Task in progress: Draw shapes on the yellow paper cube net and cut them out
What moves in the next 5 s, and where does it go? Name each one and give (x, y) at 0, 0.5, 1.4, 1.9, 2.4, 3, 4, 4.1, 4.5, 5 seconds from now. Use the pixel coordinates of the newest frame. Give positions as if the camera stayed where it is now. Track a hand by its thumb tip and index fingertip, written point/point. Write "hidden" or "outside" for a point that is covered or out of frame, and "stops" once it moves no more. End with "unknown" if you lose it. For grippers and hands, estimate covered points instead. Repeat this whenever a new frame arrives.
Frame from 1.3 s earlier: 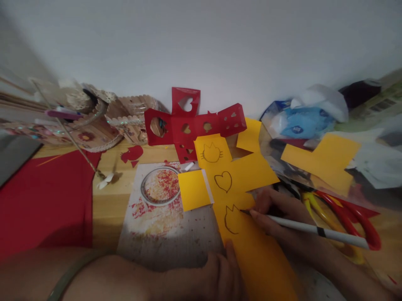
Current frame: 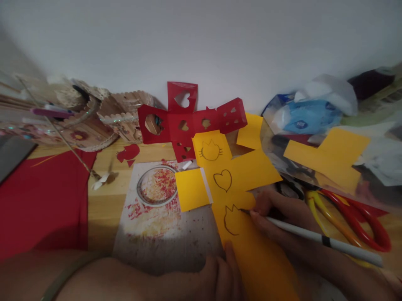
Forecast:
white marker pen with black tip: (308, 234) (306, 234) (309, 237) (310, 236) (311, 239) (320, 240) (313, 249) (312, 247) (313, 250) (323, 257)
left hand: (245, 284)/(230, 267) (243, 286)/(231, 265) (244, 288)/(231, 264) (244, 287)/(230, 265) (244, 288)/(231, 262) (240, 288)/(234, 261) (243, 284)/(230, 258) stops
right hand: (252, 212)/(268, 224) (251, 213)/(265, 224) (255, 214)/(269, 225) (254, 213)/(269, 224) (255, 215)/(268, 226) (259, 224)/(280, 233) (256, 216)/(268, 231) (255, 216)/(267, 231) (256, 216)/(270, 233) (260, 223)/(278, 238)

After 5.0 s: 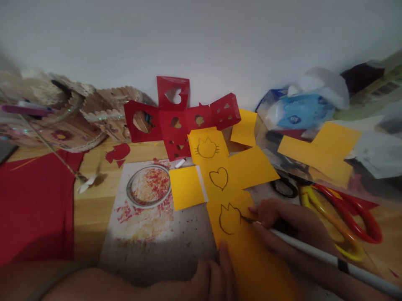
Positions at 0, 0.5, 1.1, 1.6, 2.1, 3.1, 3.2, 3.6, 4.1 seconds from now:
white marker pen with black tip: (317, 253) (317, 255) (317, 256) (320, 266) (324, 240) (291, 236) (290, 237) (288, 237) (287, 244)
left hand: (235, 284)/(224, 261) (239, 291)/(226, 263) (236, 286)/(224, 264) (237, 290)/(225, 267) (232, 288)/(223, 264) (233, 288)/(229, 257) (232, 286)/(230, 257) (229, 288)/(234, 258) (227, 289)/(231, 259)
right hand: (255, 220)/(272, 235) (255, 222)/(274, 237) (257, 224)/(276, 240) (257, 234)/(276, 248) (268, 216)/(291, 235) (236, 217)/(250, 228) (235, 216)/(249, 229) (234, 217)/(249, 231) (233, 223)/(250, 239)

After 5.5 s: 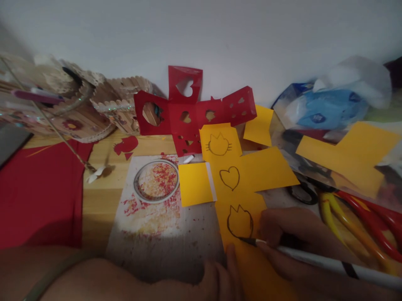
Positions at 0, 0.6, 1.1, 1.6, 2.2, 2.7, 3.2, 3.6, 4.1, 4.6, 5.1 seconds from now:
white marker pen with black tip: (322, 262) (334, 259) (343, 240) (332, 247) (329, 249) (341, 261) (338, 254) (342, 245) (349, 225) (353, 236) (337, 237)
yellow paper cube net with drawings: (237, 201) (237, 200) (237, 201) (233, 198) (233, 198) (233, 198) (233, 198) (233, 199) (233, 199) (232, 199) (230, 196)
left hand: (239, 296)/(231, 263) (239, 293)/(225, 270) (243, 293)/(227, 267) (241, 293)/(225, 267) outside/(228, 272) (240, 300)/(227, 271) (239, 299)/(226, 272) outside/(227, 271) (241, 297)/(232, 269) (237, 300)/(237, 267) (244, 291)/(228, 265)
right hand: (256, 240)/(282, 256) (271, 236)/(296, 250) (267, 215)/(294, 230) (262, 212)/(281, 227) (259, 216)/(281, 232) (268, 233)/(291, 247) (263, 220)/(287, 239) (265, 214)/(288, 230) (287, 193)/(276, 212) (263, 207)/(285, 216) (256, 208)/(278, 224)

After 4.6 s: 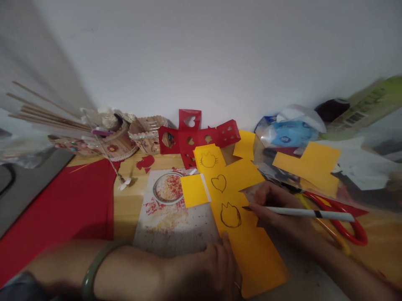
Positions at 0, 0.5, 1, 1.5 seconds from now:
white marker pen with black tip: (298, 212) (292, 216) (294, 221) (291, 220)
left hand: (233, 271)/(233, 252) (239, 268)/(227, 253) (234, 264)/(222, 251) (223, 267)/(223, 256)
right hand: (247, 201)/(262, 207) (243, 204)/(259, 214) (245, 206)/(263, 216) (243, 206)/(262, 218)

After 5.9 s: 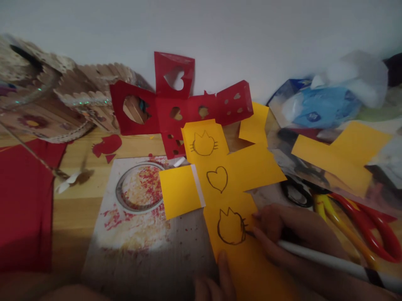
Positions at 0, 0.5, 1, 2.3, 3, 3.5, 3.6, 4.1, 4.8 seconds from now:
white marker pen with black tip: (330, 263) (328, 263) (332, 260) (345, 220) (326, 252) (286, 240) (285, 239) (283, 239) (289, 239)
right hand: (253, 223)/(285, 250) (256, 226)/(285, 250) (255, 223)/(286, 245) (300, 180)/(277, 174) (242, 213)/(261, 227) (238, 212)/(256, 233) (239, 211)/(254, 233) (239, 215)/(257, 236) (244, 212)/(262, 232)

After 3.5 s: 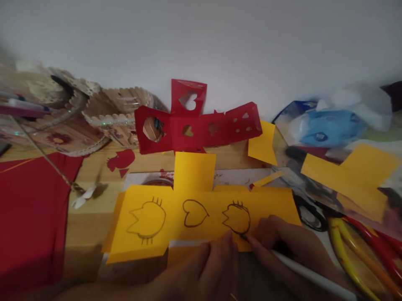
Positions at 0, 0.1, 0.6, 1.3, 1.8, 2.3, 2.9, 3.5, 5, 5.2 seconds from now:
white marker pen with black tip: (305, 271) (303, 270) (301, 270) (307, 269) (306, 269) (323, 269) (321, 273) (319, 268) outside hidden
yellow paper cube net with drawings: (214, 215) (213, 215) (214, 215) (213, 216) (213, 216) (213, 217) (212, 217) (212, 216) outside outside
left hand: (232, 277)/(236, 249) (232, 280)/(235, 249) (229, 281)/(235, 249) (230, 279)/(236, 250) (230, 279)/(235, 249) (230, 278)/(236, 251) (231, 283)/(234, 251) (232, 279)/(234, 249) outside outside
right hand: (251, 235)/(271, 261) (251, 234)/(269, 260) (252, 238)/(273, 264) (257, 235)/(277, 259) (256, 234)/(277, 259) (262, 230)/(283, 256) (259, 232)/(282, 255) (259, 229)/(282, 254) (347, 215)/(343, 196) (362, 225)/(351, 219)

